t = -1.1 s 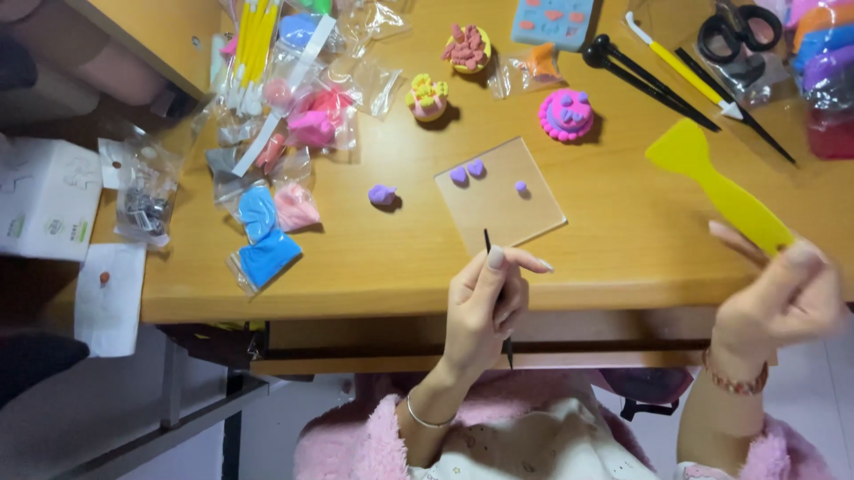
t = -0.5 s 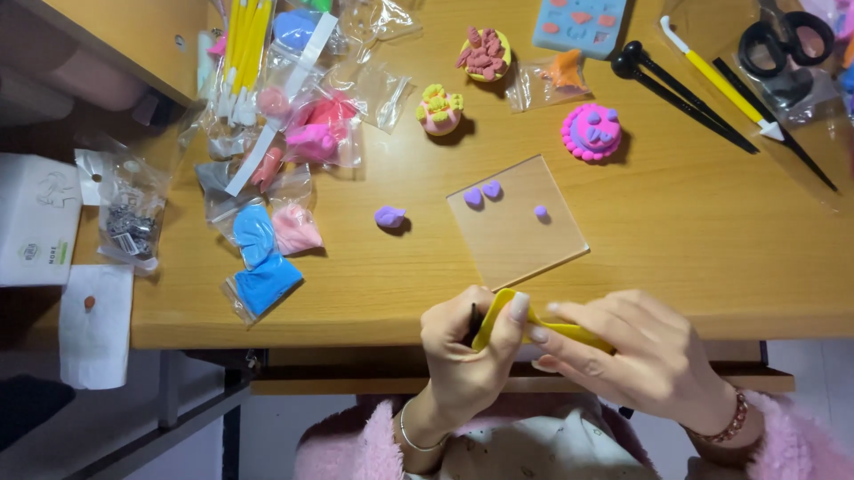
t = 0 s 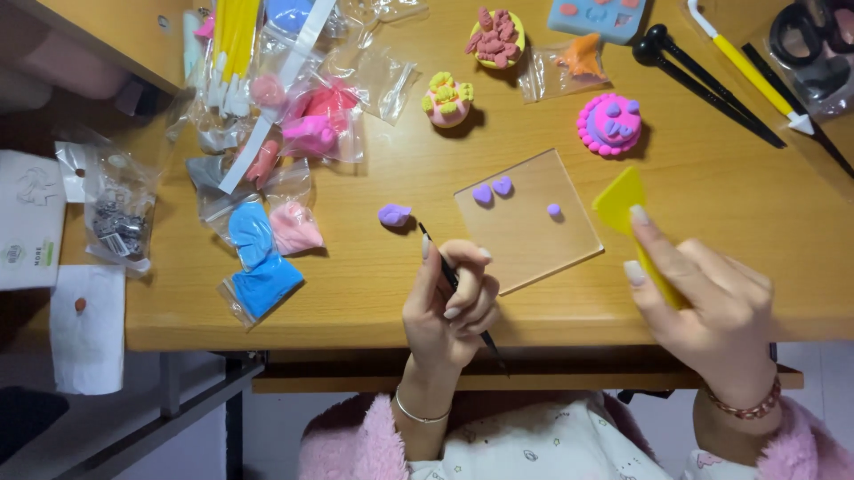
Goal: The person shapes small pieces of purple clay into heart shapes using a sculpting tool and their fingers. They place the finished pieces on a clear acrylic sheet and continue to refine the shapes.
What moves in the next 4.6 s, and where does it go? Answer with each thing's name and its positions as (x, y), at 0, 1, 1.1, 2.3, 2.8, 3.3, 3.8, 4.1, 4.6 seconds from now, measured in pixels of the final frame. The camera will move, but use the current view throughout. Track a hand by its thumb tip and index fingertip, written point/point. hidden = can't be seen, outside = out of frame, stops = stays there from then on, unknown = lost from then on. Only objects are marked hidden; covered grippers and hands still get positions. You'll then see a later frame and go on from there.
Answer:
yellow plastic scraper: (645, 249) (635, 238) (664, 228) (739, 223) stops
thin black sculpting tool: (458, 289) (452, 289) (453, 288) (672, 321) (595, 212) (661, 293) (627, 293) (673, 366) (679, 380)
small purple clay piece: (554, 209) (554, 209) (554, 209) (554, 209) (550, 211) (565, 290) (553, 285) (547, 282) (545, 288)
left hand: (434, 248)/(486, 258) (421, 245)/(463, 260) (421, 245)/(462, 260) (505, 303)/(537, 209) (430, 302)/(447, 245) (503, 286)/(548, 264) (547, 290)/(557, 276) (551, 293)/(564, 282) (550, 301)/(558, 288)
right hand: (636, 260)/(637, 223) (632, 248)/(629, 208) (657, 241)/(659, 198) (652, 358)/(606, 300) (543, 218)/(548, 193) (566, 307)/(565, 280) (567, 328)/(556, 271) (774, 463)/(622, 338) (732, 425)/(607, 348)

